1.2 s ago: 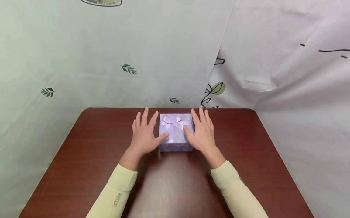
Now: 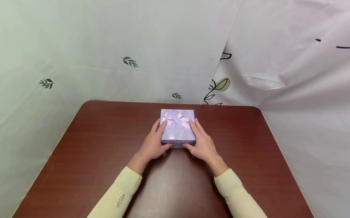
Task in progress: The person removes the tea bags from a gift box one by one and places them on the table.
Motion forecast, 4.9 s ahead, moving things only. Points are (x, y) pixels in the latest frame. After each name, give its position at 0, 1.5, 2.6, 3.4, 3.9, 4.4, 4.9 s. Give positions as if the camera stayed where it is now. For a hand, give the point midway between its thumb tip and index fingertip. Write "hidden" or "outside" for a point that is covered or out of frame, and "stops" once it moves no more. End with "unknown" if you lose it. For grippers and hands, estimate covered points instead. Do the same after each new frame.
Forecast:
purple gift box lid with bow: (178, 125) (177, 125) (178, 123) (177, 121) (173, 119) (164, 118) (153, 118)
left hand: (166, 133) (167, 133) (167, 132) (168, 130) (164, 128) (155, 126) (144, 127)
right hand: (185, 133) (184, 133) (184, 133) (183, 129) (179, 127) (169, 125) (159, 124)

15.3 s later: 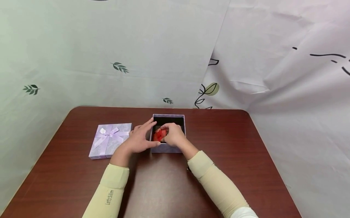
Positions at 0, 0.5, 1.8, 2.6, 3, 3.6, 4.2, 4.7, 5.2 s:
red and dark green tea bag: (160, 136) (162, 133) (177, 126) (194, 125) (198, 126) (197, 129) stops
right hand: (158, 135) (161, 132) (178, 125) (195, 125) (199, 126) (198, 128) (198, 129) (199, 129) (201, 128)

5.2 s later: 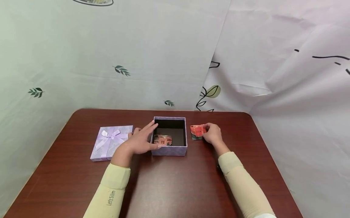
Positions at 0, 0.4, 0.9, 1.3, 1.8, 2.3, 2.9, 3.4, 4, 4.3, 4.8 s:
right hand: (202, 131) (199, 127) (192, 123) (182, 124) (170, 131) (164, 138) (162, 140) (162, 141) (159, 137) (158, 136) (160, 133)

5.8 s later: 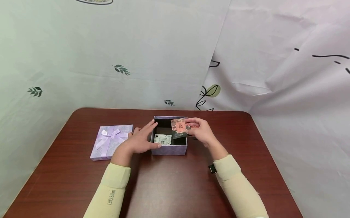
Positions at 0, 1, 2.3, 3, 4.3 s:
salmon and brown tea bag: (180, 128) (206, 129) (218, 132) (218, 132) (226, 133)
right hand: (183, 127) (209, 128) (223, 132) (223, 132) (202, 125)

